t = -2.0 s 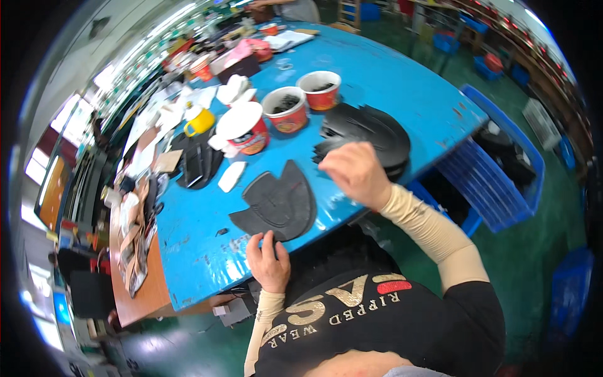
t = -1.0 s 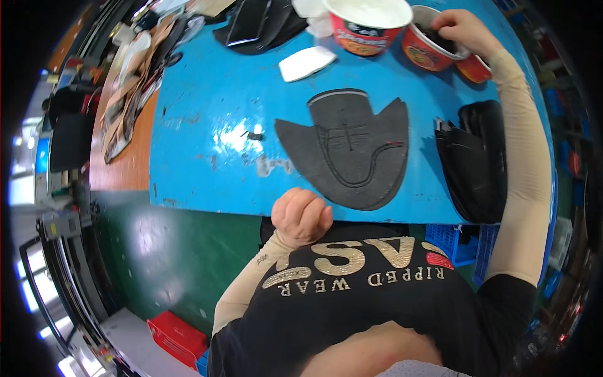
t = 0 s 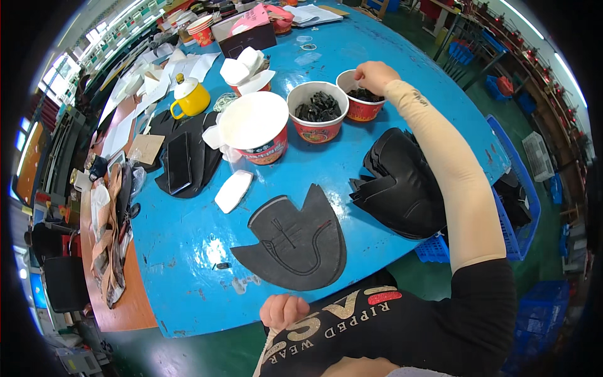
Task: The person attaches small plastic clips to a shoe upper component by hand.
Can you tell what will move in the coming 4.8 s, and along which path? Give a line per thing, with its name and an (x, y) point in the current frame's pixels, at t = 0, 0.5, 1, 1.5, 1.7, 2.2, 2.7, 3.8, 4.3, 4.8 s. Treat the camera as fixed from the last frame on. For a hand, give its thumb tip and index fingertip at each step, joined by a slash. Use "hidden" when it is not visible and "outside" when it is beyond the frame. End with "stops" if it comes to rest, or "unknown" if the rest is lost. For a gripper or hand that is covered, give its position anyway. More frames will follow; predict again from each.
stack of black plastic clips: hidden hidden (361, 81) (339, 137) (311, 222) (295, 238) (293, 273) hidden hidden hidden
left hand: (301, 295)/(295, 296) (299, 296)/(295, 299) (299, 296)/(295, 298) (287, 294)/(283, 291) (301, 259)/(263, 220) (282, 245)/(285, 227) (289, 273)/(296, 264) (307, 274)/(303, 268) (302, 268)/(300, 262) (306, 269)/(306, 262)
right hand: (363, 80)/(359, 76) (360, 92)/(352, 92) (361, 74)/(358, 73) (345, 129)/(342, 125) (320, 211)/(319, 205) (368, 64)/(365, 59) (343, 164)/(343, 154) (316, 244)/(324, 233) (304, 221)/(305, 209) (316, 229)/(315, 223)

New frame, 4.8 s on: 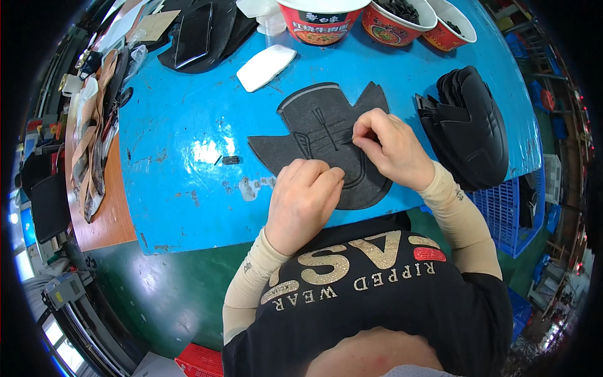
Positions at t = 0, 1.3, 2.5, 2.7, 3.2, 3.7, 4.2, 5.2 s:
narrow stack of black plastic clips: (231, 159) (231, 159) (231, 159) (231, 159) (231, 159) (231, 159) (231, 159) (334, 169)
left hand: (336, 183)/(340, 174) (336, 172)/(340, 142) (318, 185)/(319, 176) (318, 181)/(322, 172) (319, 175)/(325, 150) (318, 171)/(322, 147) (238, 171)/(234, 155) (322, 167)/(327, 153)
right hand: (359, 138)/(363, 129) (367, 144)/(355, 135) (353, 148)/(363, 142) (340, 145)/(345, 141) (355, 138)/(350, 130) (347, 150)/(335, 141) (374, 121)/(366, 108) (349, 172)/(355, 159)

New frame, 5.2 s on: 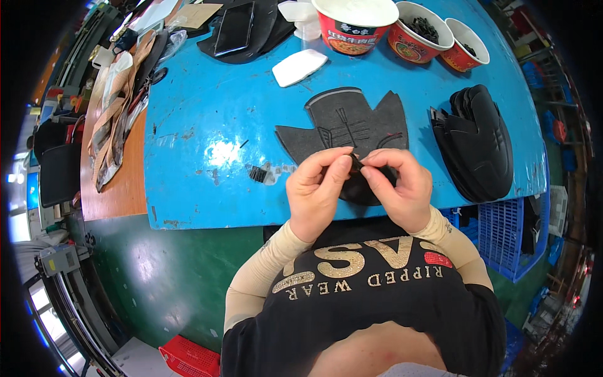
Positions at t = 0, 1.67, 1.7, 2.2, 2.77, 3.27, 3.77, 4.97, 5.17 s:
narrow stack of black plastic clips: (354, 163) (365, 155) (367, 157) (380, 186) (425, 207) (425, 209) (466, 222) (498, 256) (455, 283)
left hand: (342, 162)/(348, 150) (253, 260)/(257, 250) (256, 258)/(263, 239) (252, 244)/(249, 234) (275, 204)/(270, 192) (337, 229)/(343, 225) (309, 177)/(315, 166) (292, 173)/(294, 158) (275, 192)/(274, 175)
right hand: (366, 171)/(373, 158) (393, 131)/(394, 118) (395, 132)/(396, 118) (413, 159)/(413, 143) (449, 181)/(453, 164) (444, 187)/(447, 170) (476, 203)/(479, 192) (498, 245)/(500, 234) (453, 268)/(453, 262)

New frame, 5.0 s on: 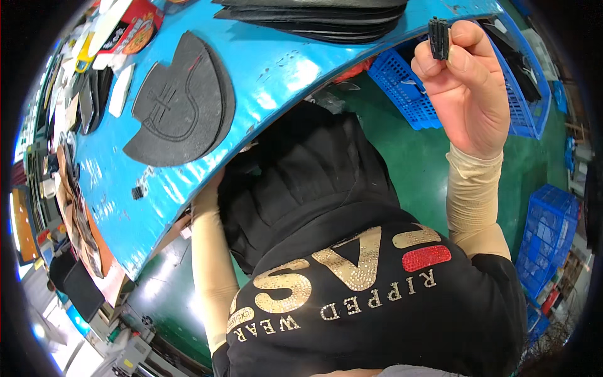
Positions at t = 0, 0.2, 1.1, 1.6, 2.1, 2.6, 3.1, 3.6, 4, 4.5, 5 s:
narrow stack of black plastic clips: (439, 40) (433, 161) (436, 177) (266, 107) (242, 85) (211, 106) hidden hidden hidden hidden hidden
left hand: (223, 158)/(218, 143) (223, 184)/(216, 170) (235, 272)/(220, 234) (245, 215)/(235, 206) (203, 215)/(192, 207) (213, 117)/(200, 97) (210, 125)/(193, 103) (207, 125)/(195, 113) (209, 126)/(199, 111) (202, 110)/(195, 89) (198, 95)/(191, 86)
right hand: (462, 57)/(451, 39) (423, 140)/(423, 134) (366, 156)/(374, 131) (271, 110)/(278, 78) (248, 84)/(246, 61) (217, 110)/(217, 92) (215, 118)/(220, 101) (210, 71)/(201, 64) (213, 73)/(203, 68) (219, 66)/(200, 68) (212, 75)/(201, 70)

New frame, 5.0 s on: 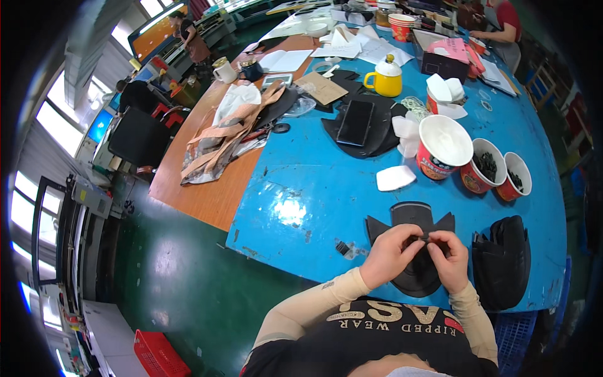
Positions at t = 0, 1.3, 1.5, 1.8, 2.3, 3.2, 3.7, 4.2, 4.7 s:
narrow stack of black plastic clips: hidden hidden hidden hidden hidden hidden (420, 238) (419, 246) (417, 253)
left hand: (417, 246)/(419, 238) (420, 260)/(425, 251) (403, 249)/(409, 242) (396, 252)/(406, 243) (394, 251)/(407, 242) (402, 239)/(416, 229) (416, 243)/(419, 232) (414, 257)/(418, 247) (411, 260)/(413, 249)
right hand: (430, 247)/(431, 239) (429, 260)/(438, 259) (441, 238)/(449, 236) (433, 230)/(439, 224) (430, 232)/(434, 228) (436, 237)/(432, 231) (425, 244)/(428, 233) (423, 253)/(427, 245) (420, 258)/(423, 249)

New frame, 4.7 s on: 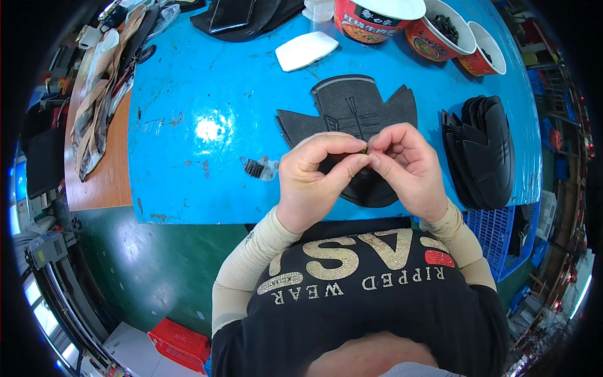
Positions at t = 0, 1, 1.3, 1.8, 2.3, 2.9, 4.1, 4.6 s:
narrow stack of black plastic clips: (365, 151) hidden hidden hidden hidden hidden (326, 164) (333, 167)
left hand: (358, 162)/(357, 147) (357, 183)/(358, 172) (335, 179)/(338, 167) (325, 162)/(333, 149) (332, 148)/(340, 123) (327, 146)/(335, 124) (328, 170)/(330, 159) (342, 174)/(341, 161)
right hand: (371, 158)/(373, 145) (367, 175)/(373, 165) (376, 169)/(385, 155) (358, 120)/(365, 113) (365, 120)/(363, 112) (370, 126)/(366, 116) (364, 129)/(375, 123) (367, 158)/(377, 145)

